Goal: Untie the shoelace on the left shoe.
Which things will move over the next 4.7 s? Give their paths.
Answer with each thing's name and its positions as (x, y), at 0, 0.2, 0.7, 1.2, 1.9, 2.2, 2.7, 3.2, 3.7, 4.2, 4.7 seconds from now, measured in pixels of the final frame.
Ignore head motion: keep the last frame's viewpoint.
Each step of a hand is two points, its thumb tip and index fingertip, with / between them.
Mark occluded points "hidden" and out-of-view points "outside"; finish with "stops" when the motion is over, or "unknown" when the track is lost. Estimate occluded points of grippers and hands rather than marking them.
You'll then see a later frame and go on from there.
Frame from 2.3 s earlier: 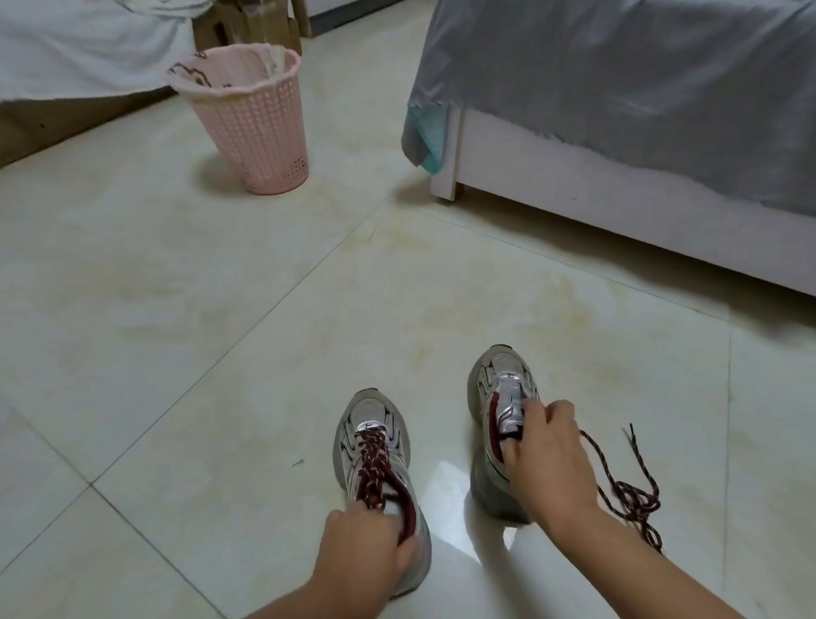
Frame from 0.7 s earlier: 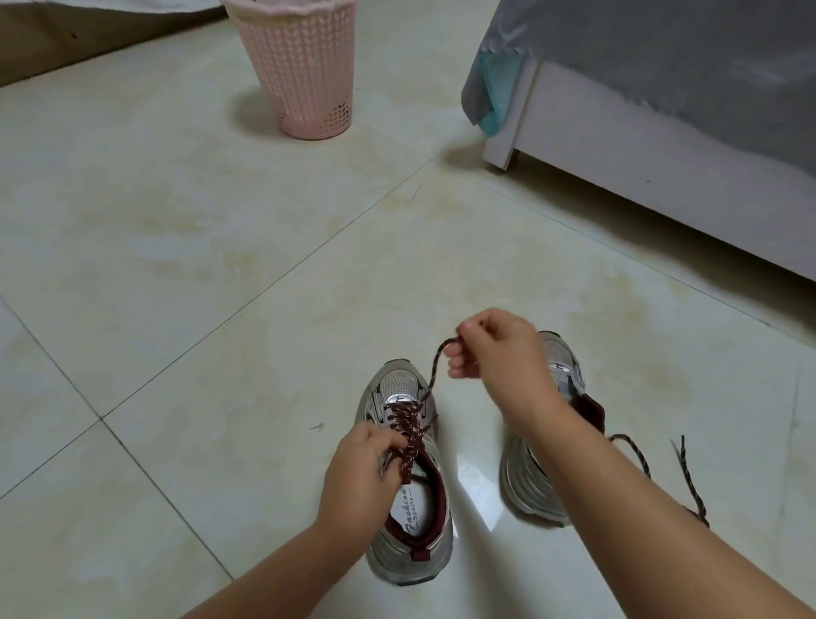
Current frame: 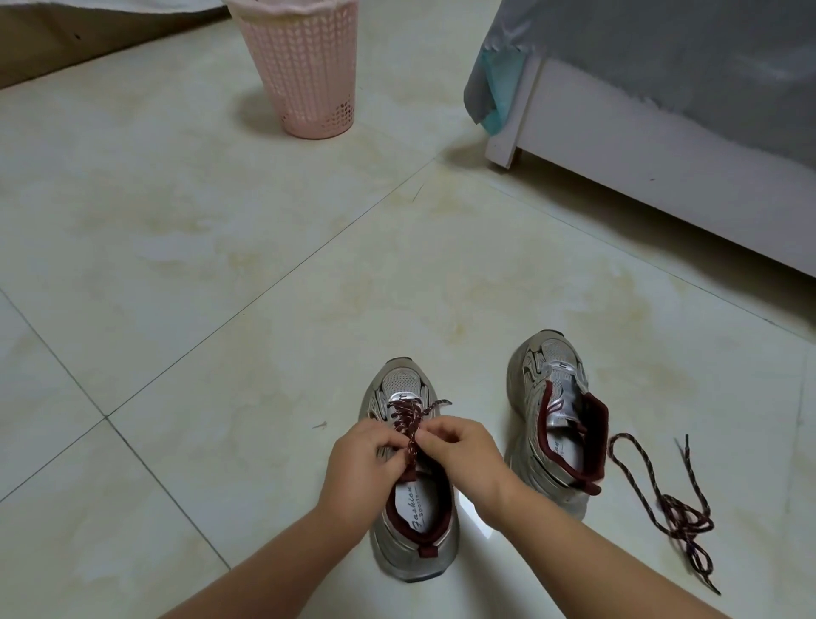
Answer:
maroon patterned shoelace: (409, 425) (414, 420) (407, 427) (402, 438) (401, 430) (397, 435) (395, 434) (390, 428) stops
left hand: (406, 448)/(412, 446) (402, 447)/(409, 450) (393, 445)/(402, 443) (327, 414)/(323, 422) (385, 435)/(389, 442) (386, 421)/(390, 424) (375, 408)/(377, 425) (339, 391)/(344, 399) (321, 385)/(332, 400) (351, 421)/(344, 412) (387, 461)/(384, 426)
right hand: (413, 438)/(409, 442) (471, 369)/(467, 374) (406, 446)/(406, 441) (459, 420)/(472, 454) (412, 463)/(419, 442) (421, 455)/(422, 445) (414, 455)/(422, 448) (415, 457)/(427, 451) (412, 456)/(427, 450) (412, 431)/(414, 446) (418, 417)/(415, 420)

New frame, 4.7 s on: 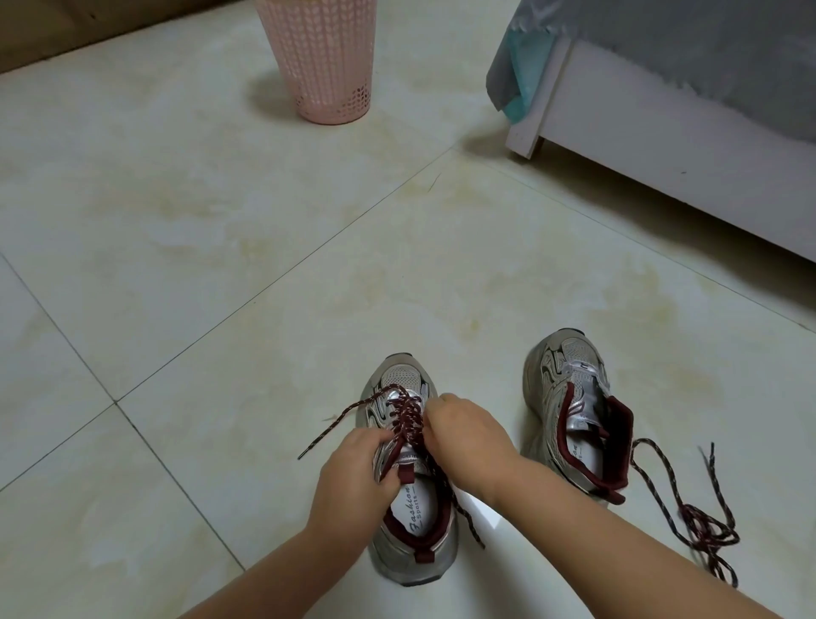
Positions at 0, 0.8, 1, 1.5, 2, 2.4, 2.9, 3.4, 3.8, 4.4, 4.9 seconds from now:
maroon patterned shoelace: (405, 421) (414, 429) (418, 430) (417, 424) (418, 422) (419, 420) (414, 424) (399, 437) (401, 431) (402, 430) (410, 430)
left hand: (399, 460)/(397, 424) (400, 464)/(408, 431) (400, 468)/(407, 431) (403, 466)/(407, 432) (400, 465)/(405, 430) (401, 462)/(405, 413) (394, 488)/(401, 479) (401, 472)/(398, 459) stops
right hand: (432, 416)/(429, 419) (418, 444)/(438, 461) (449, 424)/(447, 433) (457, 407)/(460, 418) (466, 400)/(474, 423) (471, 416)/(471, 432) (433, 411)/(431, 386) (411, 431)/(404, 426) (413, 422)/(405, 418) (404, 423)/(396, 416) (416, 411)/(401, 406)

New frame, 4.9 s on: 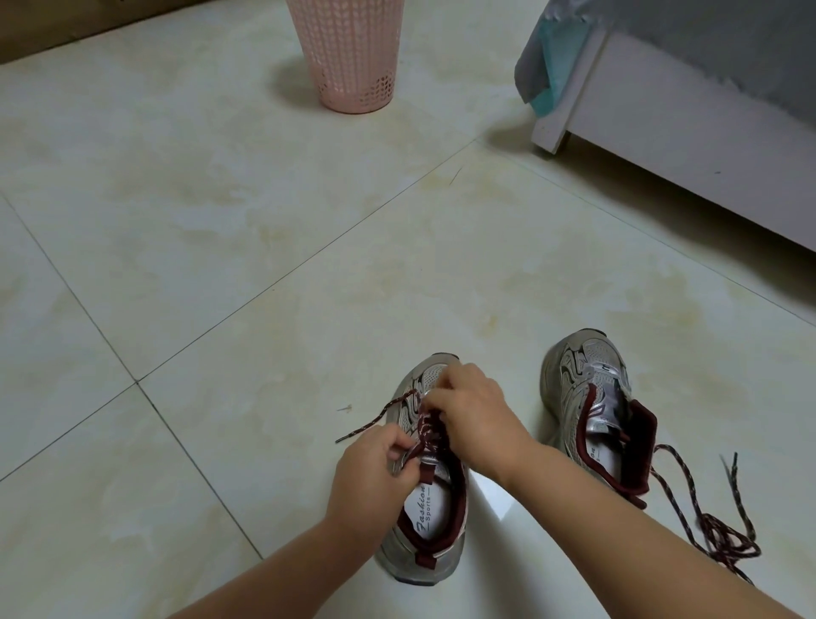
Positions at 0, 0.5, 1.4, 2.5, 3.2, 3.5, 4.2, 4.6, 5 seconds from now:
maroon patterned shoelace: (426, 424) (418, 418) (434, 420) (439, 423) (446, 424) (447, 426) (449, 424) (453, 422) (457, 421)
right hand: (433, 405)/(418, 400) (423, 428)/(417, 424) (458, 396)/(447, 404) (455, 445)/(461, 451) (457, 427)/(472, 445) (479, 413)/(476, 412) (461, 431)/(481, 454) stops

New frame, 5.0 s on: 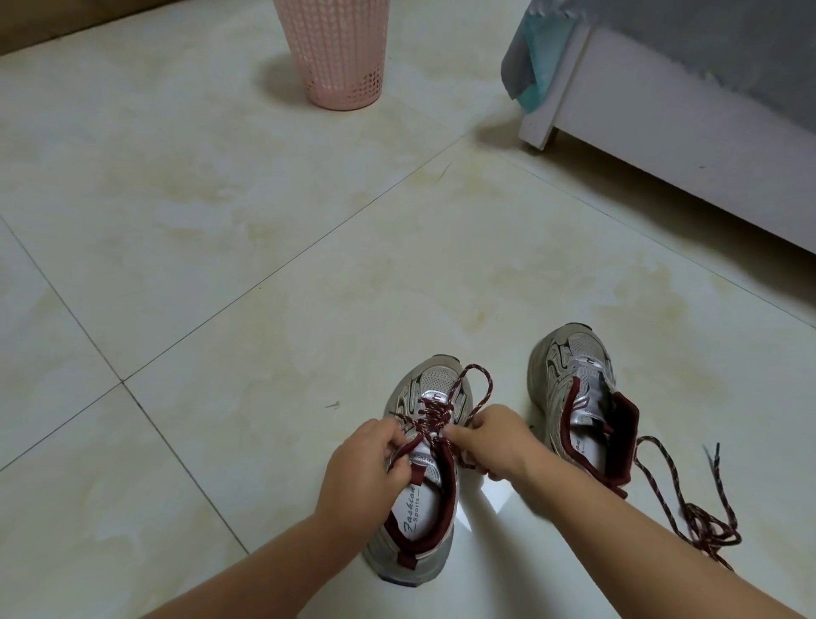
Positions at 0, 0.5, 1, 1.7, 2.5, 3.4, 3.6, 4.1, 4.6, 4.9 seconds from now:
maroon patterned shoelace: (442, 415) (445, 416) (442, 416) (429, 413) (424, 412) (441, 420) (424, 435) (422, 432) (433, 419) (427, 416)
right hand: (443, 425)/(464, 450) (472, 386)/(492, 415) (474, 410)/(494, 396) (445, 399)/(438, 400) (422, 391)/(406, 375) (462, 372)/(445, 355) (413, 415)/(404, 413) (408, 407)/(404, 410) (418, 403)/(421, 408) (415, 384)/(424, 406)

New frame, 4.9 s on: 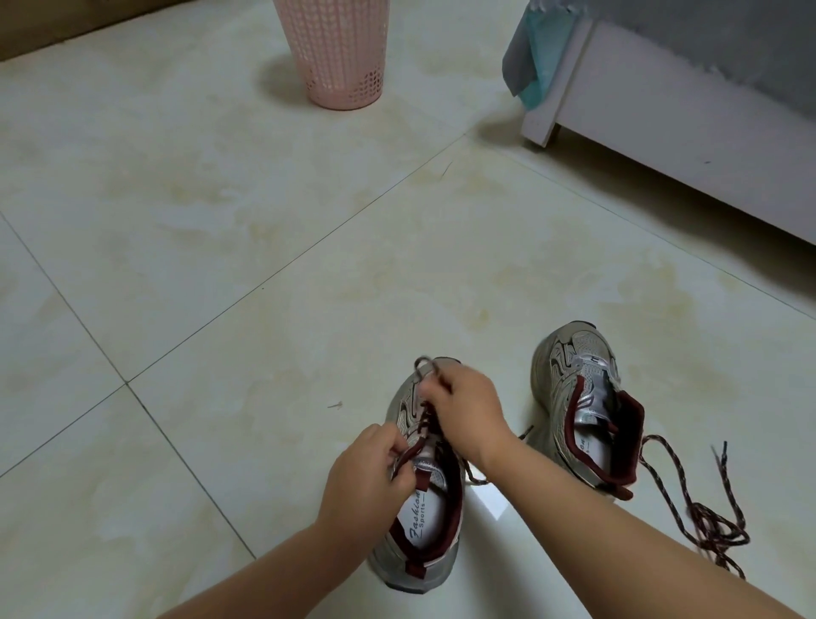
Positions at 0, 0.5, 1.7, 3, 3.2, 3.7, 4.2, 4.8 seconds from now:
maroon patterned shoelace: (431, 416) (459, 437) (442, 424) (447, 434) (447, 434) (446, 428) (450, 430) (431, 428)
left hand: (408, 464)/(407, 466) (426, 440)/(439, 401) (414, 442)/(415, 425) (410, 449)/(417, 431) stops
right hand: (419, 384)/(427, 406) (474, 449)/(481, 456) (442, 437)/(463, 447) (469, 413)/(479, 419) (460, 440)/(466, 457) (457, 443)/(466, 455) (476, 420)/(479, 439) (427, 419)/(425, 411)

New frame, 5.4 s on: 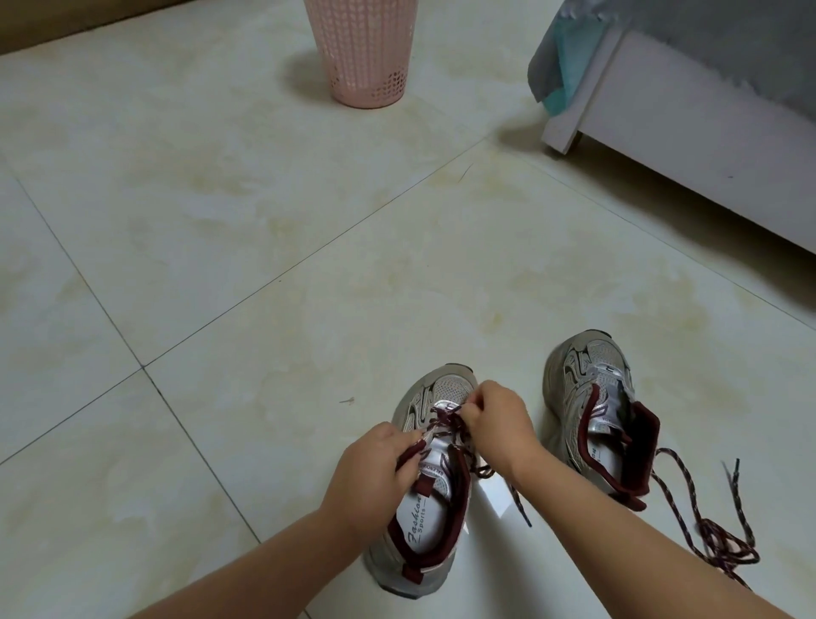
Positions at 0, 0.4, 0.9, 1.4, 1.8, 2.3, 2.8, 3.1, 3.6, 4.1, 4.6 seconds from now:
maroon patterned shoelace: (456, 430) (443, 424) (436, 428) (439, 423) (467, 437) (448, 432) (472, 455) (463, 446) (466, 440) (464, 446) (473, 457)
right hand: (471, 403)/(467, 409) (454, 399)/(445, 409) (427, 414)/(422, 414) (446, 416)/(421, 394) (504, 374)/(493, 378) (453, 415)/(442, 416) (472, 436)/(483, 449) (454, 441)/(470, 458) (457, 437)/(485, 459) (460, 434)/(485, 459) (501, 412)/(510, 426)

